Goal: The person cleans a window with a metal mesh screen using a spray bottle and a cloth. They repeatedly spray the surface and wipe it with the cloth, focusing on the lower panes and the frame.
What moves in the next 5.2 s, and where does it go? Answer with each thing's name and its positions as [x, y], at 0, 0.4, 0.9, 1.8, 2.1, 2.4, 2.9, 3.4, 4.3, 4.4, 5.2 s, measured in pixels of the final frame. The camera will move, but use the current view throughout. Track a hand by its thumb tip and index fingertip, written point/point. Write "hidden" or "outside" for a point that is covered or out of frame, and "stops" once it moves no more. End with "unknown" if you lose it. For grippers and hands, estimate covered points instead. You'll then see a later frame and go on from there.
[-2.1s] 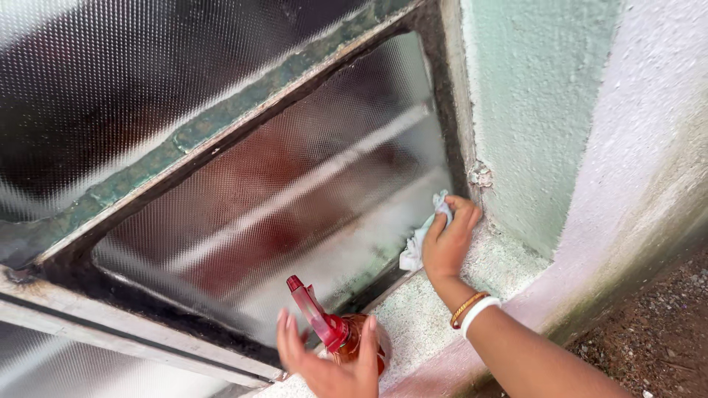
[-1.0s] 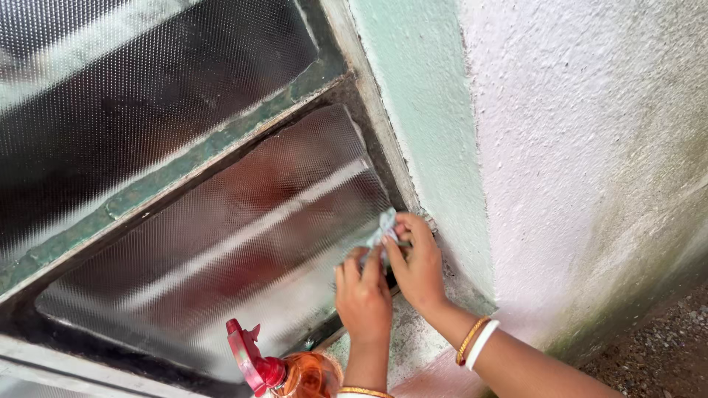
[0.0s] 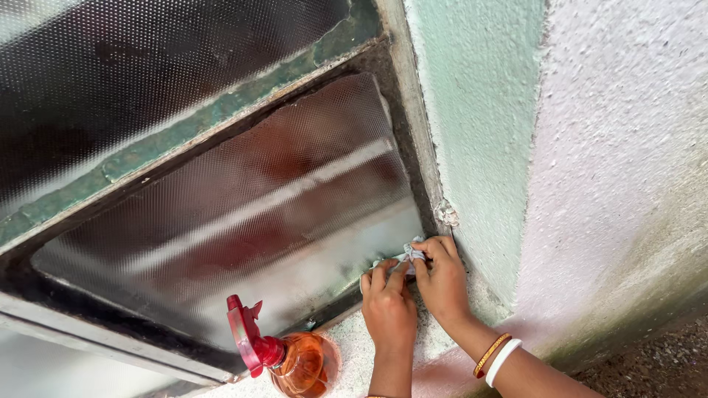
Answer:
light blue cloth: [407, 255] [382, 216] [402, 256] [398, 259] [369, 196] [378, 215] [394, 252] [384, 223] [375, 228] [382, 241] [380, 205]
left hand: [399, 283]/[404, 261] [377, 245]/[377, 228] [393, 278]/[397, 259] [391, 279]/[393, 263] [366, 228]/[361, 213] [370, 241]/[369, 224] [387, 274]/[387, 259] [379, 251]/[378, 236] [368, 257]/[369, 241] [376, 268]/[376, 253] [374, 236]/[374, 221]
right hand: [416, 256]/[414, 245] [394, 221]/[389, 205] [410, 255]/[407, 245] [408, 254]/[405, 246] [385, 207]/[379, 189] [389, 217]/[382, 203] [403, 254]/[397, 240] [395, 225]/[385, 212] [387, 231]/[381, 217] [396, 244]/[390, 232] [396, 208]/[390, 189]

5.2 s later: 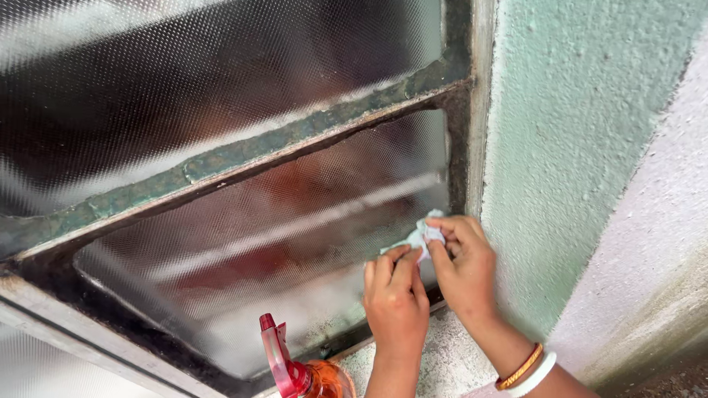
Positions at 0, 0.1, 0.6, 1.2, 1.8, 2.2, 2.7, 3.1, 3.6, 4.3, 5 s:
light blue cloth: [421, 237] [426, 255] [430, 240] [427, 243] [395, 174] [417, 235] [419, 132] [429, 210] [407, 135] [431, 255] [426, 248]
left hand: [414, 267]/[417, 252] [417, 284]/[423, 269] [420, 266]/[421, 253] [421, 279]/[422, 262] [387, 220]/[390, 196] [407, 272]/[414, 251] [402, 173]/[410, 142] [416, 249]/[424, 221] [390, 170]/[398, 138] [419, 288]/[427, 265] [415, 282]/[426, 259]
right hand: [434, 241]/[431, 222] [439, 260]/[436, 243] [439, 244]/[438, 222] [436, 247]/[436, 226] [412, 177]/[407, 155] [430, 239]/[428, 222] [435, 139]/[432, 114] [444, 214]/[440, 197] [423, 136]/[426, 115] [444, 256]/[443, 241] [444, 254]/[439, 237]

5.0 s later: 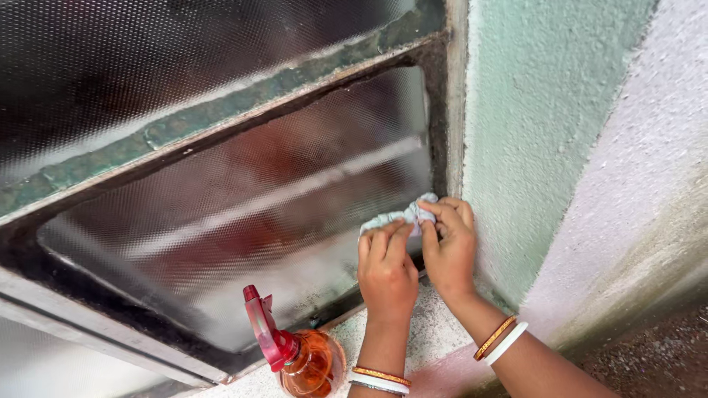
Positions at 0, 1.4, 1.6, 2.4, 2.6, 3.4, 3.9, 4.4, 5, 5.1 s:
light blue cloth: [409, 216] [406, 247] [393, 214] [404, 255] [383, 207] [376, 244] [370, 267] [347, 245] [357, 278] [357, 281]
left hand: [399, 249]/[408, 225] [396, 270]/[402, 260] [380, 245]/[385, 234] [392, 276]/[397, 267] [370, 241]/[375, 226] [365, 272]/[369, 262] [363, 295]/[367, 283] [346, 272]/[351, 265] [355, 302]/[359, 295] [362, 305]/[364, 295]
right hand: [428, 222]/[422, 204] [420, 249]/[414, 232] [410, 222]/[405, 203] [417, 254]/[411, 237] [399, 220]/[395, 200] [392, 248]/[387, 231] [389, 266]/[383, 255] [373, 253]/[367, 235] [376, 281]/[368, 267] [376, 283]/[369, 270]

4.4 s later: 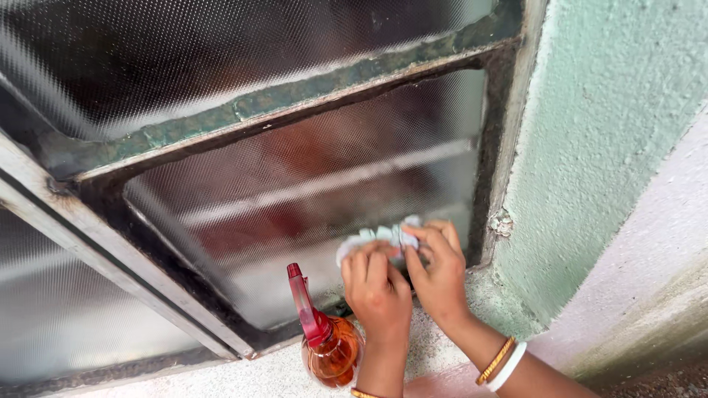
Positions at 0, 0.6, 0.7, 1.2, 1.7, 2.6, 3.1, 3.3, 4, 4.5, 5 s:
light blue cloth: [386, 237] [389, 272] [389, 275] [358, 248] [371, 289] [395, 271] [422, 180] [383, 198] [419, 142] [327, 265] [332, 149]
left hand: [384, 262]/[390, 255] [385, 295]/[390, 288] [391, 298]/[395, 289] [378, 270]/[355, 249] [390, 297]/[372, 287] [415, 293]/[402, 271] [440, 252]/[411, 211] [402, 286]/[386, 252] [327, 338]/[237, 316] [345, 332]/[282, 287] [332, 341]/[304, 288]
right hand: [410, 248]/[407, 229] [407, 277]/[400, 263] [406, 279]/[401, 266] [378, 250]/[373, 231] [393, 290]/[390, 279] [421, 269]/[416, 256] [436, 184]/[430, 161] [372, 222]/[375, 192] [414, 178]/[413, 141] [320, 292]/[301, 277] [330, 184]/[329, 145]

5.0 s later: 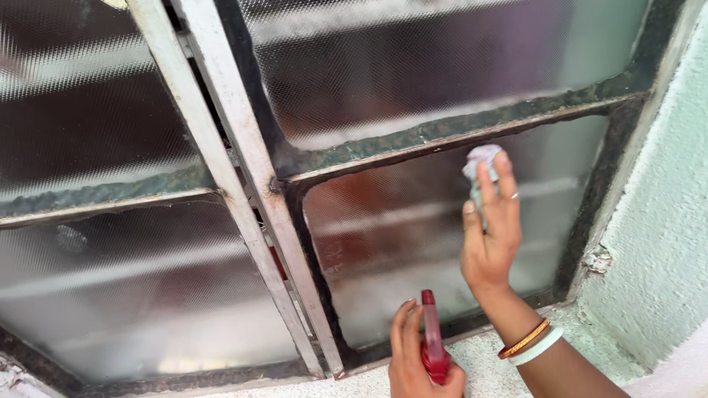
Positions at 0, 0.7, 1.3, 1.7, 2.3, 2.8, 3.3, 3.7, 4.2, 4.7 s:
red-topped spray bottle with orange liquid: [437, 370] [366, 338] [329, 362] [309, 345] [64, 287] hidden hidden outside outside outside
light blue cloth: [481, 171] [488, 170] [360, 261] [379, 329] [352, 265] [225, 79] outside outside outside outside
left hand: [443, 360]/[416, 303] [378, 328]/[348, 299] [338, 351]/[312, 323] [320, 349]/[292, 314] [121, 82]/[118, 34] unknown
right hand: [472, 202]/[482, 167] [474, 197]/[492, 160] [356, 284]/[333, 263] [368, 352]/[353, 332] [373, 295]/[351, 283] [204, 170]/[73, 135] outside [237, 87]/[134, 65] outside outside

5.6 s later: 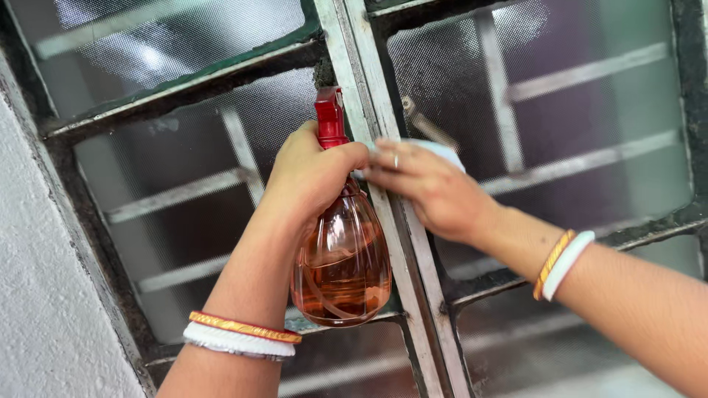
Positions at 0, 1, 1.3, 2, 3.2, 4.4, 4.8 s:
red-topped spray bottle with orange liquid: [340, 227] [344, 247] [335, 249] [349, 305] [380, 345] [379, 388] [398, 393]
light blue cloth: [423, 154] [435, 195] [429, 131] [441, 232] [438, 197] [452, 274] [453, 207]
left hand: [358, 151]/[348, 141] [367, 175]/[356, 163] [361, 167]/[353, 151] [373, 227]/[362, 211] [401, 271]/[389, 245] [394, 321]/[381, 300] [411, 319]/[398, 291]
right hand: [409, 182]/[368, 169] [417, 233]/[380, 224] [421, 164]/[371, 153] [428, 270]/[393, 270] [410, 228]/[390, 210] [434, 316]/[403, 300] [454, 244]/[403, 225]

